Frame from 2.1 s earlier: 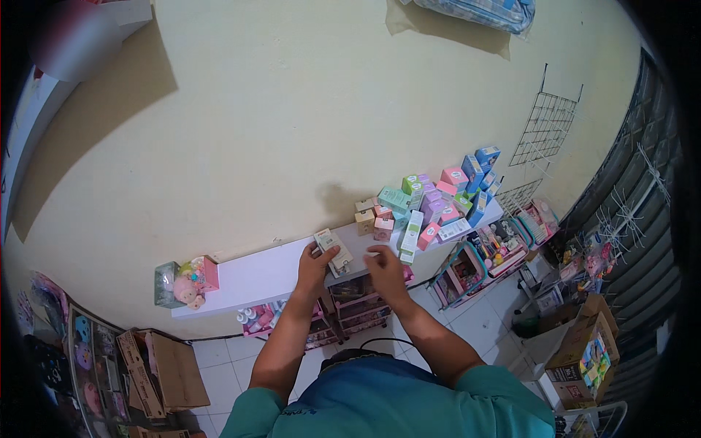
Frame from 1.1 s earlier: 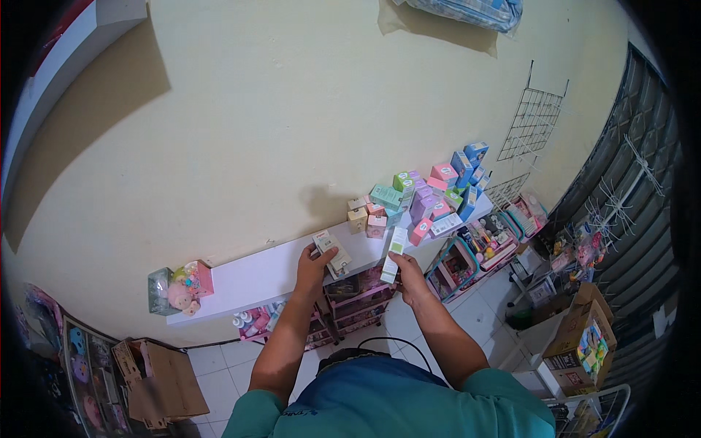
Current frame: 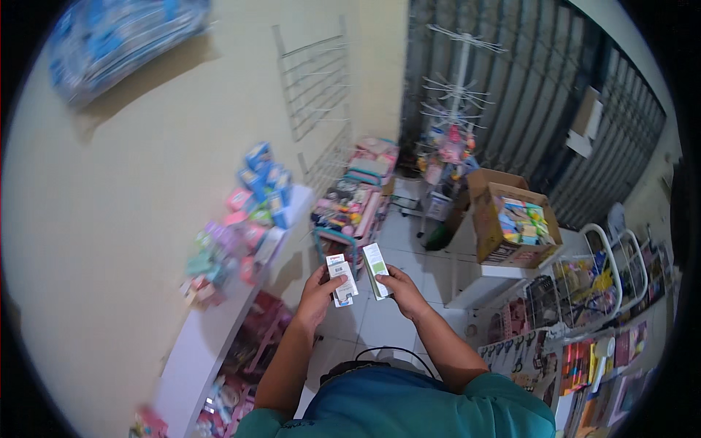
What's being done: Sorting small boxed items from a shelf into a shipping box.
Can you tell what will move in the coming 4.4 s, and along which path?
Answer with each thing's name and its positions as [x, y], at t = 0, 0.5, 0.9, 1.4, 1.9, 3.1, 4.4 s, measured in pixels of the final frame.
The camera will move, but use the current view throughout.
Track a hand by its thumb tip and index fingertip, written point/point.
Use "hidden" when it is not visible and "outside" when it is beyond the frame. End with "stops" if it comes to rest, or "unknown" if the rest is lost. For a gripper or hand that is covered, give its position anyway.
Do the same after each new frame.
white printed product boxes: [342, 279] [444, 233] [485, 212] [512, 205] [536, 213] [538, 214] hidden
long white and green box: [377, 270] [470, 239] [502, 227] [518, 230] [530, 231] [544, 227] hidden
left hand: [344, 276]/[341, 264] [448, 230]/[438, 221] [489, 208]/[486, 203] [515, 204]/[516, 204] [534, 219]/[541, 203] [527, 219]/[538, 216] [507, 300]/[514, 314]
right hand: [378, 275]/[373, 268] [468, 246]/[463, 243] [501, 232]/[499, 233] [515, 236]/[517, 239] [526, 233]/[527, 241] [538, 229]/[540, 239] [487, 329]/[488, 343]

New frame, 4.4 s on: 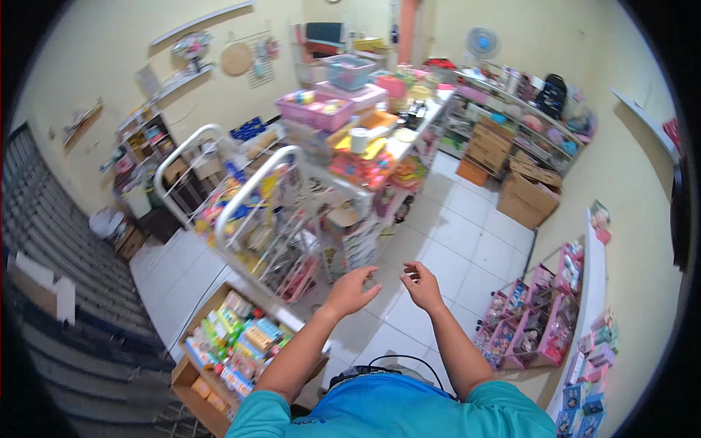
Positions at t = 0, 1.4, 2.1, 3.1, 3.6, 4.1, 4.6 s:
small yellow box: hidden [599, 323] [599, 323] [594, 294] stops
small pale pink box: hidden [597, 323] [594, 332] [587, 317] [596, 305] stops
mint green box: hidden [610, 334] [610, 334] [610, 334] [613, 334] [612, 329] [589, 322]
left hand: [380, 287]/[375, 269] [560, 253]/[566, 250] [590, 319]/[598, 320] [594, 298]/[591, 308] stops
right hand: [402, 277]/[405, 265] [570, 298]/[579, 301] [588, 333]/[596, 342] [589, 320]/[591, 328] [601, 330]/[607, 333] [602, 335]/[614, 338] [587, 325]/[586, 333]

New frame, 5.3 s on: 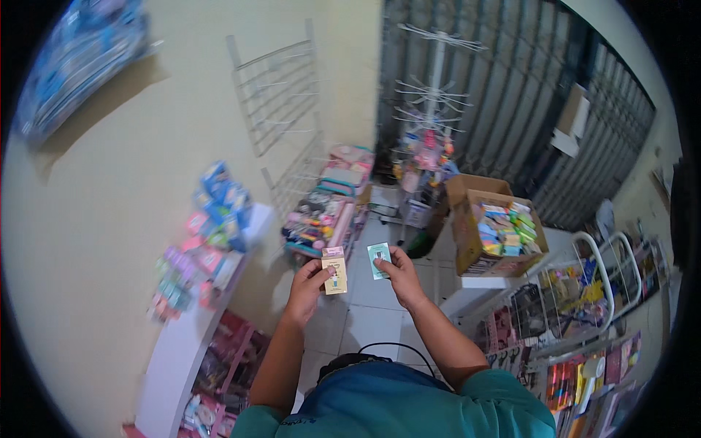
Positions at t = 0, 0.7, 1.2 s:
small yellow box: [335, 276] [463, 219] [490, 214]
small pale pink box: [333, 253] [469, 207] [501, 210]
mint green box: [380, 261] [481, 237] [500, 240]
left hand: [330, 268]/[334, 264] [464, 216]/[463, 218] [495, 213]/[492, 215]
right hand: [377, 260]/[377, 252] [478, 238]/[484, 237] [496, 241]/[503, 244]

